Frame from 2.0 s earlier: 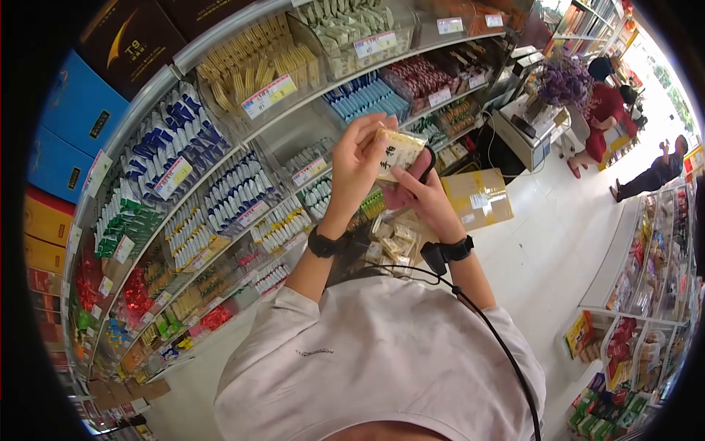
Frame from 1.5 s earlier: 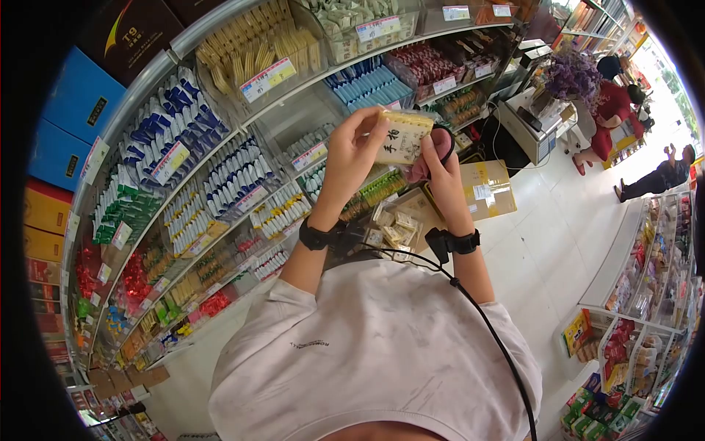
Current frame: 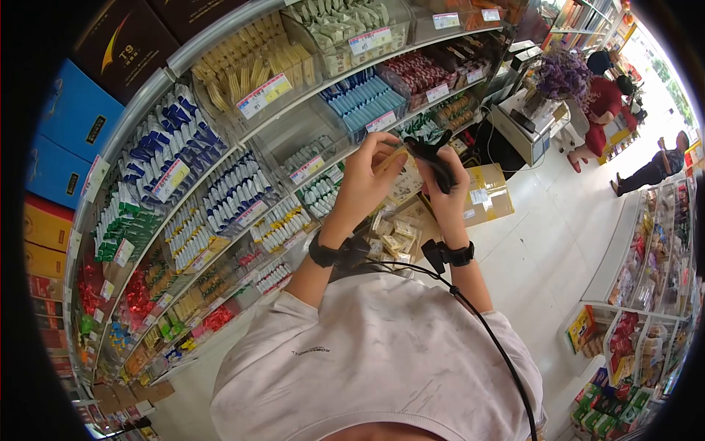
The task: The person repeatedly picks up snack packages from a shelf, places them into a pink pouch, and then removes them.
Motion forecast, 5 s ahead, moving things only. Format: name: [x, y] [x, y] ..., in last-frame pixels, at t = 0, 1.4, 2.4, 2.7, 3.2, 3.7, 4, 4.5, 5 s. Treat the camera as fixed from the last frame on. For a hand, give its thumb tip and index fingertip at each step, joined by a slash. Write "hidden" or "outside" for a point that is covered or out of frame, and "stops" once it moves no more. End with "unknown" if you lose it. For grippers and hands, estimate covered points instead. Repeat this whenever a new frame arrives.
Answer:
pink and dark gray cloth pouch: [431, 158] [415, 146] [417, 175] [413, 169] [403, 150] [410, 177] [421, 167] [428, 160] [442, 154]
pale yellow snack package: [392, 158] [390, 158] [388, 168] [386, 160] [379, 147] [394, 148] [390, 146] [395, 140] [386, 145]
left hand: [406, 156]/[401, 143] [380, 151]/[386, 139] [372, 154]/[378, 148] [373, 151]/[370, 142] [400, 155]/[395, 144] [389, 152]/[387, 144] [383, 152]/[379, 141] [391, 147]/[389, 149] [370, 139]/[384, 128]
right hand: [424, 158]/[425, 158] [407, 146]/[408, 155] [427, 146]/[416, 172] [404, 161]/[401, 165] [407, 162]/[395, 150] [395, 173]/[392, 175] [409, 168]/[405, 172] [410, 171]/[416, 150] [439, 167]/[438, 151]

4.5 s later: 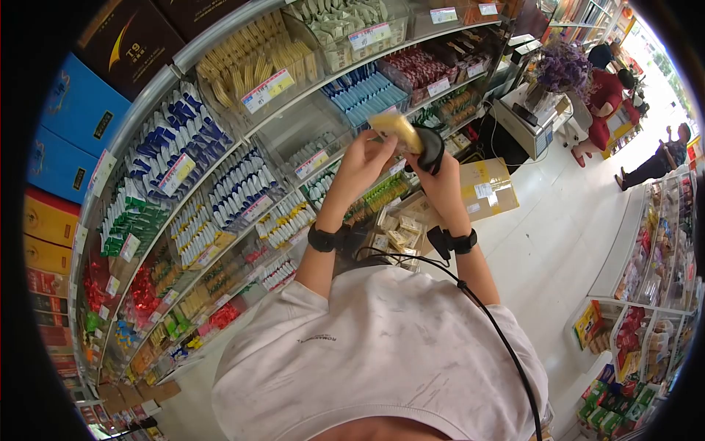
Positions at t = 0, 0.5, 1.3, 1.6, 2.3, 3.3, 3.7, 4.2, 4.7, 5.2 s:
pink and dark gray cloth pouch: [428, 149] [442, 142] [426, 167] [412, 175] [434, 172] [413, 231] [425, 221] [424, 223] [427, 223] [432, 224]
pale yellow snack package: [395, 130] [387, 134] [403, 140] [401, 134] [407, 156] hidden hidden hidden hidden hidden
left hand: [391, 135]/[390, 139] [370, 128]/[384, 118] [386, 144]/[384, 134] [376, 138]/[379, 127] [319, 168]/[314, 155] [233, 239]/[147, 174] [173, 315]/[103, 275] [163, 368]/[109, 330] [164, 351]/[134, 312] [162, 343]/[150, 312]
right hand: [412, 160]/[417, 139] [439, 155]/[438, 140] [412, 155]/[412, 145] [404, 160]/[398, 155] [417, 162]/[419, 148] [413, 217]/[407, 224] [431, 207]/[420, 212] [428, 206]/[419, 212] [430, 208]/[422, 213] [436, 209]/[425, 214]

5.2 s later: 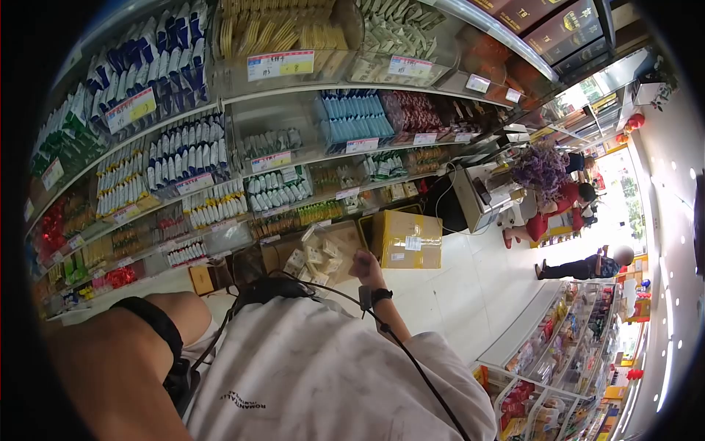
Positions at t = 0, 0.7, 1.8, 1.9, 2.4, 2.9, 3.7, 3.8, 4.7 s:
pink and dark gray cloth pouch: [361, 265] [361, 266] [374, 265] [376, 263] [397, 267] [408, 260] [334, 219] [325, 215] [330, 227]
pale yellow snack package: hidden hidden hidden hidden hidden [296, 27] [314, 204] [304, 207] [303, 226]
right hand: [370, 251]/[358, 253] [371, 254]/[361, 257] [384, 252]/[376, 253] [387, 251]/[379, 251] [410, 258]/[403, 255] [431, 250]/[416, 241] [333, 205]/[325, 209] [321, 202]/[315, 209] [346, 240]/[314, 228]

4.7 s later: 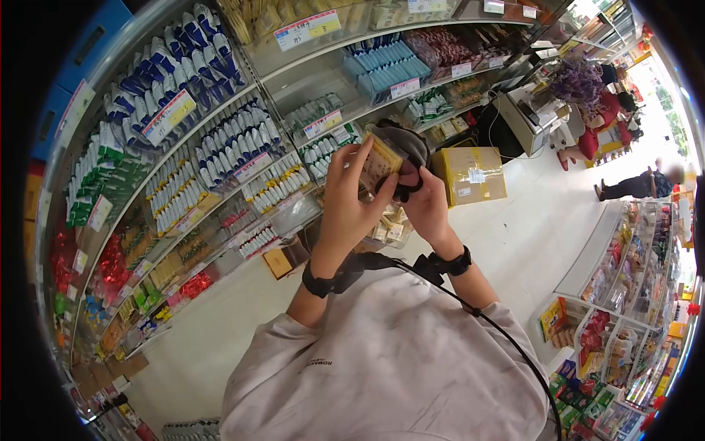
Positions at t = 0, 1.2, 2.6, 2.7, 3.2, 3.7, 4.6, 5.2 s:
pink and dark gray cloth pouch: [405, 158] [520, 235] [530, 235] [536, 229] [516, 217] [507, 218] [420, 171] [421, 171]
pale yellow snack package: [380, 163] [508, 236] [521, 223] [524, 214] [501, 210] [494, 207] [403, 181] [398, 151]
left hand: [387, 177]/[373, 138] [524, 249]/[512, 222] [514, 234]/[508, 210] [516, 238]/[509, 207] [506, 231]/[502, 191] [496, 228]/[501, 188] [418, 210]/[392, 156] [361, 179]/[348, 154]
right hand: [423, 167]/[390, 164] [529, 214]/[518, 208] [530, 227]/[525, 210] [541, 220]/[536, 204] [514, 230]/[505, 206] [521, 207]/[499, 187] [418, 170]/[402, 154] [411, 156]/[407, 155]

